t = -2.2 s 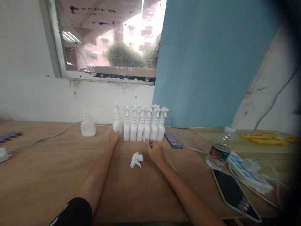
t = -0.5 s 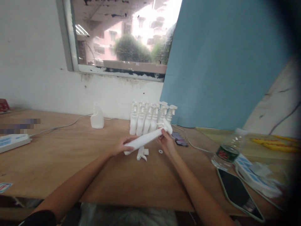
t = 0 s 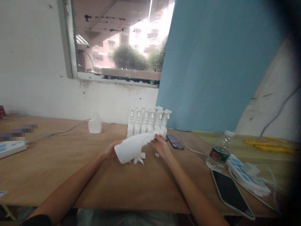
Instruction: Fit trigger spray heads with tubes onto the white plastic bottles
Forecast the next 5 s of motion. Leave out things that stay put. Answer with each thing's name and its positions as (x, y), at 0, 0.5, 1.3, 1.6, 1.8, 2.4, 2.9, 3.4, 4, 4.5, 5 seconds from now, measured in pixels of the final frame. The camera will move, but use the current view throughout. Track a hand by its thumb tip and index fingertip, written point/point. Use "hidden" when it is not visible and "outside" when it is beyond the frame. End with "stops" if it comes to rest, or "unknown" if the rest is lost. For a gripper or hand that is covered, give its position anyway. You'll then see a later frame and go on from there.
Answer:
white plastic bottle: (132, 148) (122, 135) (113, 122) (112, 121) (111, 121) (109, 124) stops
white trigger spray head: (159, 132) (187, 122) (173, 133) (172, 134) (173, 135) (169, 139) (169, 134) (132, 144) (127, 146) stops
pen with dark cap: hidden (172, 124) (171, 139) (171, 139) (170, 140) (175, 141) (160, 145) (142, 151) (149, 147) (141, 154) (140, 156)
thin translucent dip tube: hidden (156, 123) (180, 169) (179, 170) (180, 171) (178, 169) stops
right hand: (155, 135)/(155, 135) (185, 125)/(180, 122) (176, 131)/(173, 137) (175, 133)/(172, 138) (174, 135)/(172, 140) (168, 138)/(169, 143) (167, 132)/(167, 137) (134, 148)/(134, 146) (139, 142)/(140, 145) (135, 151)/(135, 152) (134, 155)/(134, 157)

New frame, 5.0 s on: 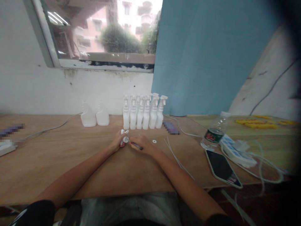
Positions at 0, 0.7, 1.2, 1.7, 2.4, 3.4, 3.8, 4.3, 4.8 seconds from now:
pen with dark cap: (137, 145) (138, 142) (138, 140) (136, 145) (154, 127) stops
right hand: (131, 144)/(132, 146) (132, 143)/(131, 144) (128, 142)/(129, 143) (129, 143)/(124, 141) (151, 129)/(154, 132) stops

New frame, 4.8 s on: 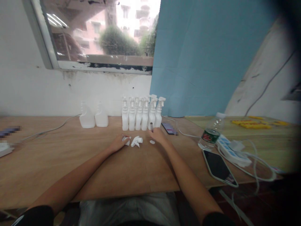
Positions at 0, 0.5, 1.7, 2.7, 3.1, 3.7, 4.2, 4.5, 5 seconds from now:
white plastic bottle: (125, 121) (125, 121) (125, 121) (126, 121) (117, 117) (120, 125) (124, 122) (115, 124) (120, 132)
white trigger spray head: (125, 101) (125, 101) (125, 101) (125, 101) (112, 96) (138, 93) (138, 94) (131, 98) (127, 101)
pen with dark cap: (152, 127) (151, 128) (151, 128) (152, 128) (152, 125) (147, 100) (146, 103) (136, 105) (135, 105)
left hand: (130, 138)/(129, 137) (130, 137)/(129, 137) (130, 137)/(130, 139) (128, 112)/(124, 109) (116, 107)/(113, 104) (127, 110)/(131, 110) (132, 118)/(132, 109) (122, 120)/(126, 112) (122, 124)/(128, 114)
right hand: (149, 130)/(151, 134) (149, 131)/(151, 135) (150, 132)/(152, 135) (149, 130)/(152, 134) (151, 119)/(147, 127) (134, 98)/(134, 98) (135, 98)/(136, 99) (128, 104)/(132, 102) (125, 107)/(128, 106)

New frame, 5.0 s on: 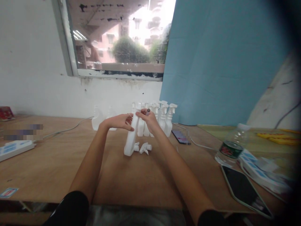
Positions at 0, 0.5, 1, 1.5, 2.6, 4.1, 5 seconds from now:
white plastic bottle: (131, 137) (120, 132) (115, 139) (102, 131) (98, 124) (94, 124) (94, 124)
white trigger spray head: (139, 108) (145, 104) (138, 107) (176, 86) (173, 127) (138, 143) (131, 142)
pen with dark cap: (146, 111) (156, 109) (168, 106) (184, 103) (182, 126) (148, 150) (150, 152)
thin translucent dip tube: hidden hidden hidden (150, 109) (181, 156) (193, 165) (193, 165)
left hand: (133, 130)/(139, 120) (125, 124)/(135, 116) (117, 132)/(130, 124) (107, 125)/(109, 118) (98, 114)/(87, 112) (137, 141)/(143, 149) (133, 139)/(131, 145)
right hand: (137, 113)/(139, 112) (143, 110)/(138, 107) (138, 113)/(133, 111) (174, 93)/(165, 93) (175, 127)/(176, 131) (146, 146)/(141, 140) (143, 147)/(142, 149)

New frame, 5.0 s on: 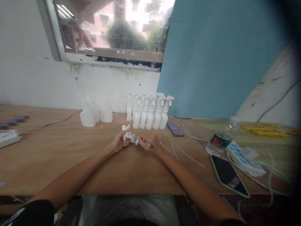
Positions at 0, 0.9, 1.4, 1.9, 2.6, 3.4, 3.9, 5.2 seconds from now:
pen with dark cap: (146, 143) (139, 148) (137, 151) (143, 146) (141, 146) (164, 130) stops
right hand: (139, 139)/(138, 141) (134, 144)/(135, 144) (133, 147)/(134, 145) (134, 144)/(136, 149) (135, 143)/(129, 137) (160, 132)/(161, 137) (158, 132)/(158, 135) (161, 131)/(162, 137)

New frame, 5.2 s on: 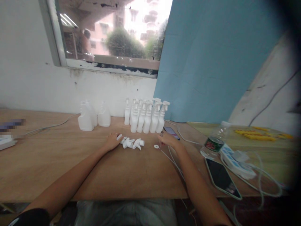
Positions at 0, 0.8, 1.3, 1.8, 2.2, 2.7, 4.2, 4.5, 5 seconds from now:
white bottle with spray head: (127, 113) (127, 113) (127, 113) (127, 113) (127, 113) (127, 113) (128, 111) (129, 111) (117, 118)
left hand: (123, 137)/(121, 136) (124, 137)/(120, 136) (123, 136)/(120, 136) (123, 136)/(120, 136) (123, 136)/(120, 136) (124, 137)/(120, 137) (129, 125)/(129, 119) (129, 123)/(131, 118) (116, 128)/(114, 124)
right hand: (157, 135)/(158, 141) (157, 133)/(157, 134) (158, 134)/(156, 133) (157, 134)/(156, 133) (157, 134)/(156, 133) (156, 134)/(156, 137) (155, 132)/(159, 138) (154, 132)/(158, 139) (156, 127)/(154, 130)

